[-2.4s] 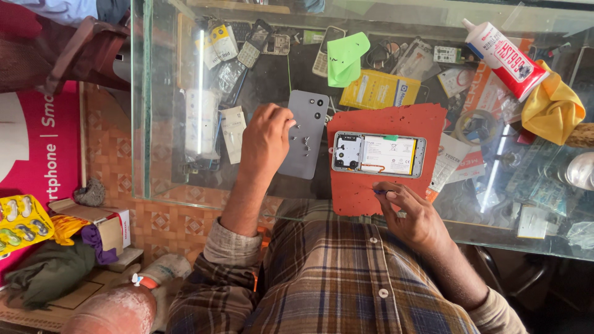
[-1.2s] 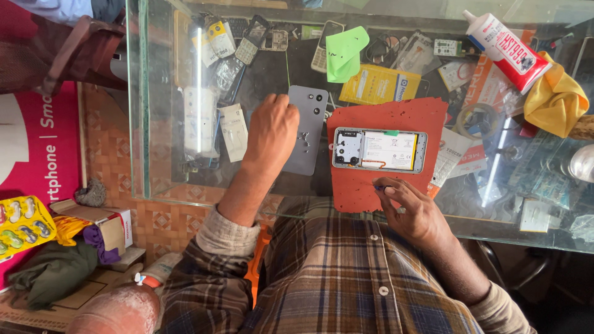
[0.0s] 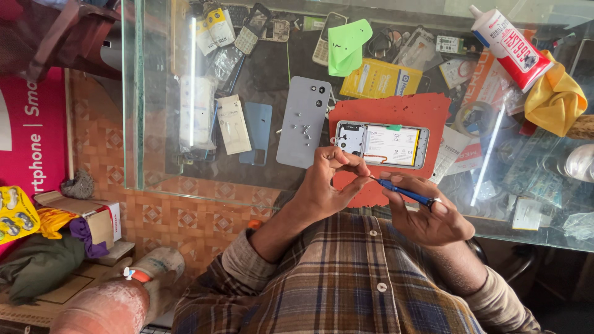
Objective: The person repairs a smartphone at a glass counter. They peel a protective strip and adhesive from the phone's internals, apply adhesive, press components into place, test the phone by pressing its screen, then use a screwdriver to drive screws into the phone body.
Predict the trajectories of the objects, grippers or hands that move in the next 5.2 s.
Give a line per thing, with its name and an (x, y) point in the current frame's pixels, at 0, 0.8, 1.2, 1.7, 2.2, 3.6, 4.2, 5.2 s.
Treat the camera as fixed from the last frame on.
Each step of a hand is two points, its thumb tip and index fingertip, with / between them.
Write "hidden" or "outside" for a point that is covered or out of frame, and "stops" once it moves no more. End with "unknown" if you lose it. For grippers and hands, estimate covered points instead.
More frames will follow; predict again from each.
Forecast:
blue precision screwdriver: (404, 192) (368, 161) (372, 162) (369, 165) (371, 162) (371, 166) (408, 158) (412, 169)
tiny screw: (369, 176) (350, 158) (351, 159) hidden hidden hidden hidden hidden
left hand: (366, 180)/(345, 160) (347, 162)/(342, 146) (348, 164)/(344, 149) (358, 169)/(341, 140) (360, 167)/(342, 122) (359, 161)/(343, 122) (292, 115)/(290, 112) (330, 154)/(314, 145)
right hand: (387, 194)/(433, 205) (372, 166)/(382, 158) (373, 164)/(388, 161) (358, 166)/(377, 162) (354, 169)/(383, 166) (355, 167)/(385, 165) (394, 162)/(435, 159) (403, 174)/(448, 175)

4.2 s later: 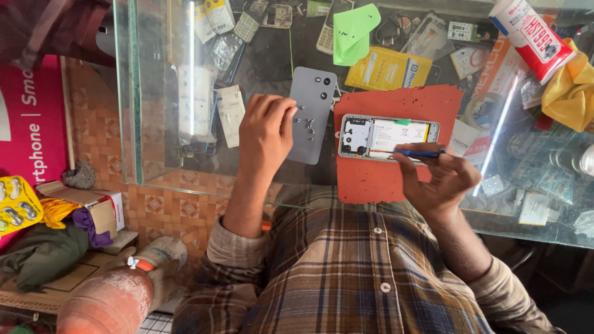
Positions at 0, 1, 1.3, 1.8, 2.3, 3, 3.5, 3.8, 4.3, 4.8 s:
blue precision screwdriver: (415, 153) (419, 165) (409, 182) (405, 182) (386, 142) (379, 136) stops
tiny screw: hidden (339, 144) (369, 167) (372, 168) (363, 134) hidden hidden hidden hidden hidden
left hand: (294, 108)/(292, 105) (333, 149)/(316, 139) (366, 169)/(345, 158) (367, 169)/(349, 157) (358, 143)/(349, 129) (354, 147)/(348, 123) (287, 119)/(288, 108) (296, 113)/(296, 106) (298, 109)/(300, 103) (300, 109)/(301, 105)
right hand: (400, 157)/(444, 155) (409, 170)/(457, 173) (391, 181)/(444, 189) (386, 179)/(440, 194) (382, 144)/(403, 147) (373, 146)/(394, 135) (364, 148)/(385, 139) (362, 150)/(382, 140) (360, 139)/(392, 137) (369, 141)/(389, 137)

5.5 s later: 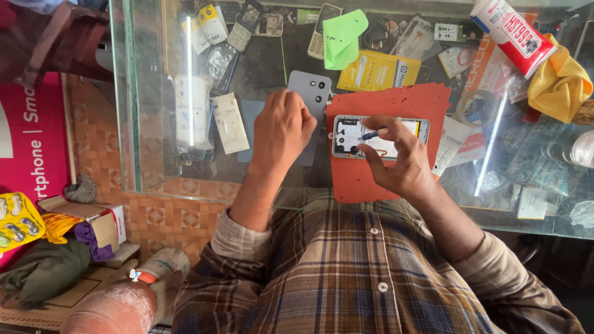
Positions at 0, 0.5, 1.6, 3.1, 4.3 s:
blue precision screwdriver: (370, 135) (407, 135) (376, 128) (368, 108) (374, 112)
tiny screw: hidden (333, 146) (356, 123) hidden hidden
left hand: (303, 111)/(297, 111) (330, 152)/(313, 141) (350, 134)/(342, 117) (284, 127)/(280, 116) (294, 125)/(291, 124)
right hand: (363, 148)/(385, 135) (388, 137)/(439, 133) (374, 129)/(393, 125) (363, 121)/(378, 109) (366, 117)/(392, 105)

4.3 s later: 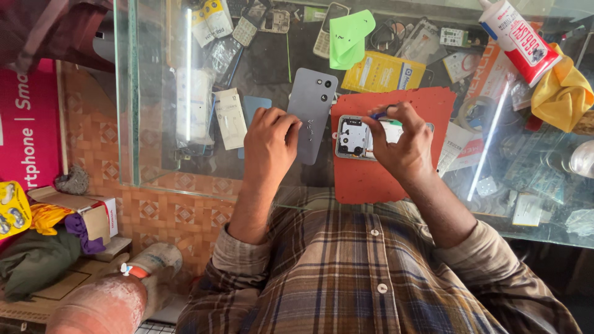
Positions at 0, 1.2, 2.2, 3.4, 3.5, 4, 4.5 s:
blue precision screwdriver: (378, 114) (380, 114) (360, 163) (357, 128) (359, 127) (369, 129) (381, 126)
tiny screw: hidden (330, 144) (340, 156) (339, 132) (337, 134) (343, 137) (344, 138)
left hand: (297, 124)/(294, 123) (327, 151)/(310, 133) (340, 154)/(329, 149) (333, 140)/(324, 128) (331, 140)/(320, 128) (345, 142)/(344, 130) (340, 140)/(339, 138)
right hand: (369, 119)/(396, 108) (371, 120)/(398, 109) (350, 164)/(374, 164) (356, 133)/(372, 123) (359, 132)/(377, 121) (364, 138)/(393, 120) (375, 136)/(407, 121)

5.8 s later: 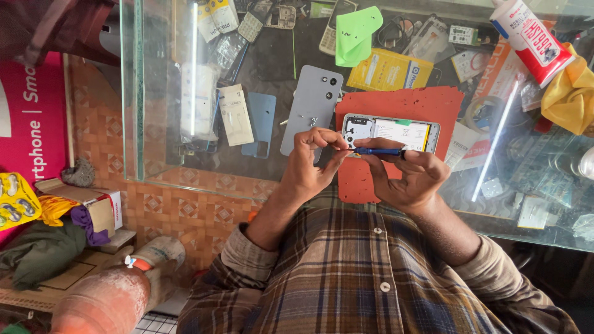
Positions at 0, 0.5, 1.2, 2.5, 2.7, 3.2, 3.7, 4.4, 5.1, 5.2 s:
blue precision screwdriver: (377, 151) (364, 143) (361, 130) (352, 128) (352, 127) (350, 128) (352, 131) (416, 129) (439, 155) (438, 159)
tiny screw: (350, 150) (347, 140) (342, 130) hidden hidden hidden hidden hidden hidden hidden
left hand: (347, 151)/(323, 143) (344, 140)/(325, 131) (335, 136)/(327, 124) (352, 154)/(331, 116) (353, 154)/(328, 114) (353, 154)/(331, 116) (354, 154)/(329, 115) (297, 119)/(297, 109) (302, 120)/(298, 114) (309, 124)/(303, 122)
right hand: (367, 156)/(405, 156) (358, 146)/(377, 143) (361, 138)/(371, 129) (343, 135)/(358, 125) (349, 129)/(360, 118) (337, 143)/(359, 126) (348, 134)/(358, 132) (396, 136)/(439, 129) (422, 159)/(471, 158) (419, 162)/(469, 163)

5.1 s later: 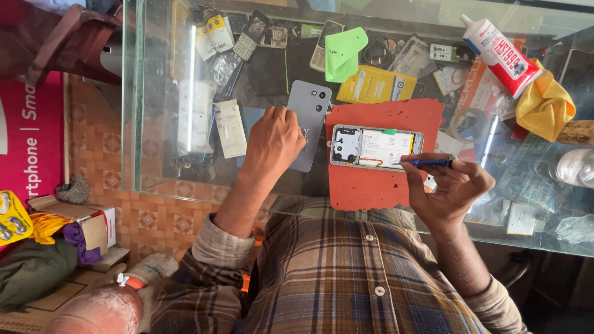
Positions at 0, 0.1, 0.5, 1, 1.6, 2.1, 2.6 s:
blue precision screwdriver: (425, 161) (424, 165) (404, 180) (400, 198) (382, 183) (365, 169) (358, 117)
tiny screw: hidden hidden (344, 169) (362, 190) (359, 173) (348, 162) (342, 125)
left hand: (295, 132)/(290, 126) (301, 135)/(295, 133) (338, 170)/(323, 154) (359, 192)/(338, 172) (357, 174)/(337, 154) (353, 163)/(335, 146) (326, 134)/(320, 112)
right hand: (409, 166)/(454, 164) (407, 169)/(452, 168) (387, 181)/(436, 183) (383, 196)/(431, 203) (366, 185)/(405, 197) (362, 173)/(381, 173) (359, 124)/(375, 116)

